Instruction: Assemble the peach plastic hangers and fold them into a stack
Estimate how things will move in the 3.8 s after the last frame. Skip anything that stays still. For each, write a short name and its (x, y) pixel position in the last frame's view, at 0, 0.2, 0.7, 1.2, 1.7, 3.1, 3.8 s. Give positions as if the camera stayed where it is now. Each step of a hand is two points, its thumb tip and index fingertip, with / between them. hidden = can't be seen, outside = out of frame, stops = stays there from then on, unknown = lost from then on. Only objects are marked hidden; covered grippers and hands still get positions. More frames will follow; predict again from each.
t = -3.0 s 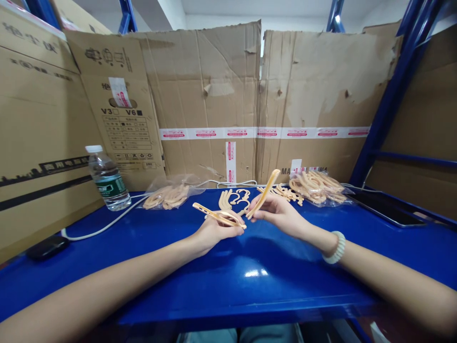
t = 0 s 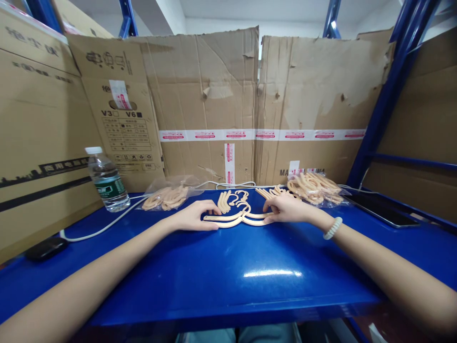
left hand: (218, 227)/(222, 217) (220, 225)/(222, 219) (220, 223)/(222, 219) (216, 209)/(214, 211) (214, 206)/(215, 211) (201, 210)/(210, 208) (198, 212)/(211, 209)
right hand: (265, 221)/(266, 214) (265, 220)/(268, 216) (266, 218)/(267, 215) (274, 210)/(272, 211) (276, 211)/(275, 213) stops

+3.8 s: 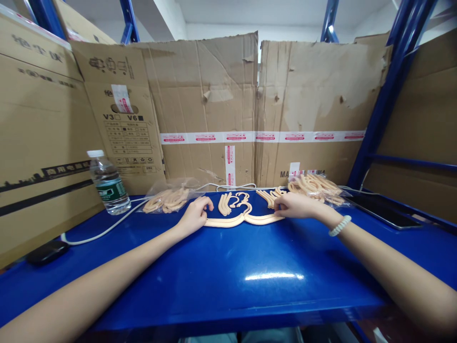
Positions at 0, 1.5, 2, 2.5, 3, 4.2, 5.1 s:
peach plastic hanger arm: (220, 204) (220, 204) (220, 204) (220, 204) (216, 204) (223, 190) (214, 219)
peach plastic hanger hook: (234, 200) (234, 200) (234, 200) (234, 200) (231, 201) (250, 199) (255, 205)
left hand: (199, 214)/(212, 212) (204, 214)/(212, 211) (204, 215)/(213, 214) (214, 211)/(222, 211) (212, 211)/(223, 212) (231, 212)/(231, 213) (242, 229)/(226, 226)
right hand: (278, 213)/(277, 214) (279, 209)/(281, 210) (290, 210)/(293, 213) (258, 202)/(256, 202) (234, 206)/(232, 206) (252, 205)/(252, 203) (245, 221)/(246, 219)

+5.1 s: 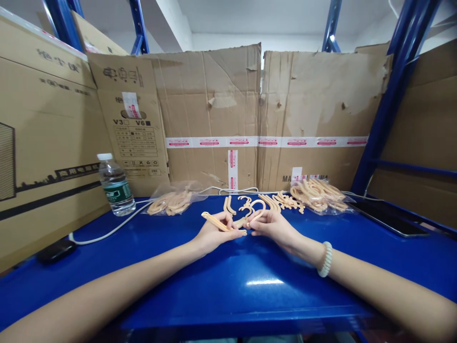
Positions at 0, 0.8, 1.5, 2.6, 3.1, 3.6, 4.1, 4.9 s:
peach plastic hanger arm: (216, 222) (221, 234) (220, 228) (218, 213) (216, 214) (215, 215) (213, 216) (216, 221)
peach plastic hanger hook: (257, 210) (250, 217) (251, 216) (246, 213) (242, 211) (239, 210) (232, 210) (227, 217)
peach plastic hanger arm: (267, 202) (267, 202) (267, 202) (267, 202) (267, 202) (266, 199) (267, 199) (245, 202)
left hand: (244, 233)/(229, 229) (243, 236)/(230, 237) (247, 236)/(238, 228) (242, 231)/(240, 224) (241, 228)/(237, 222) (241, 229)/(234, 224) (240, 228)/(233, 223) (243, 234)/(237, 229)
right hand: (247, 225)/(248, 223) (243, 232)/(249, 231) (245, 232)/(249, 230) (259, 218)/(262, 224) (272, 207)/(271, 211) (272, 209)/(268, 212) (268, 193)/(265, 193) (250, 220)/(251, 205)

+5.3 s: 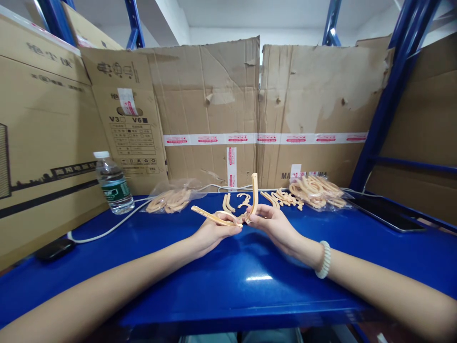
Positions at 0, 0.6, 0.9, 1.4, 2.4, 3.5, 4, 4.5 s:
peach plastic hanger arm: (214, 218) (216, 219) (217, 219) (217, 217) (223, 212) (231, 221) (225, 221) (225, 221)
peach plastic hanger hook: (225, 215) (227, 217) (229, 220) (230, 219) (245, 199) (243, 211) stops
peach plastic hanger arm: (255, 198) (251, 206) (252, 209) (251, 214) (263, 210) (261, 219) hidden hidden
left hand: (243, 232)/(239, 225) (244, 236)/(238, 230) (243, 239)/(238, 232) (241, 239)/(235, 230) (225, 209)/(222, 207) (228, 226)/(233, 224) (249, 249)/(249, 250) (245, 247)/(248, 250)
right hand: (247, 218)/(247, 212) (246, 227)/(242, 221) (244, 231)/(242, 225) (243, 237)/(245, 231) (267, 214)/(264, 208) (268, 224)/(272, 223) (256, 247)/(249, 250) (256, 246)/(247, 249)

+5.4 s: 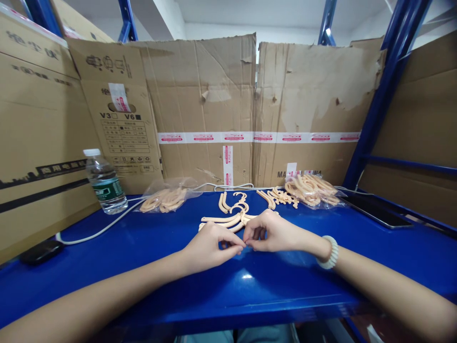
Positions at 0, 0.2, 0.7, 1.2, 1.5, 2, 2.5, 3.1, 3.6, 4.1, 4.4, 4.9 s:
peach plastic hanger arm: (221, 203) (221, 203) (221, 203) (221, 203) (221, 203) (213, 203) (210, 204) (215, 191) (225, 205) (214, 218) (213, 226) (214, 229)
peach plastic hanger hook: (241, 196) (241, 196) (241, 196) (241, 196) (241, 196) (240, 196) (241, 194) (239, 204) (243, 201) (245, 205) stops
left hand: (239, 248)/(245, 252) (238, 249)/(243, 257) (238, 245)/(243, 254) (216, 211)/(226, 208) (208, 208)/(223, 206) (209, 210)/(220, 211) (211, 211)/(215, 214) (220, 204)/(225, 205) (233, 218)/(229, 206) (239, 226)/(229, 225) (238, 229)/(229, 231) (239, 232)/(231, 235)
right hand: (251, 245)/(245, 247) (252, 247)/(247, 250) (252, 247)/(250, 246) (253, 205)/(254, 206) (250, 196)/(249, 198) (243, 201)/(240, 202) (244, 198)/(243, 199) (251, 206)/(247, 204) (248, 216)/(248, 206) (245, 221)/(247, 222) stops

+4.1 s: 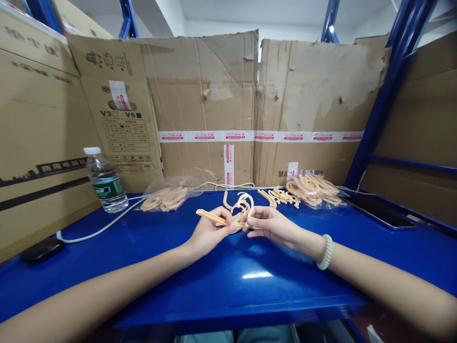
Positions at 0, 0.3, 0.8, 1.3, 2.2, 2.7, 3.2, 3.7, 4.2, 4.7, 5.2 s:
peach plastic hanger arm: (216, 218) (215, 226) (217, 229) (216, 231) (219, 217) (219, 216) (219, 214) (216, 218) stops
peach plastic hanger hook: (247, 205) (245, 208) (246, 208) (247, 208) (243, 212) (235, 213) (231, 212) (240, 214) (238, 211) (234, 210) (228, 211)
peach plastic hanger arm: (268, 197) (268, 197) (268, 197) (268, 197) (268, 197) (268, 197) (266, 195) (270, 196) (243, 202) (257, 198) (259, 206)
left hand: (240, 226)/(230, 225) (239, 228)/(230, 231) (240, 231)/(232, 235) (243, 234)/(233, 234) (244, 231)/(235, 221) (244, 233)/(241, 229) (242, 233)/(242, 229) (243, 234)/(238, 229) (241, 231)/(235, 225) stops
right hand: (246, 221)/(249, 221) (245, 221)/(249, 221) (245, 223)/(251, 222) (243, 224)/(250, 224) (239, 232)/(240, 230) (249, 213)/(250, 215) (271, 204)/(266, 205) (269, 190)/(268, 192) (255, 205)/(257, 198) (248, 223)/(248, 210) (247, 225)/(245, 216)

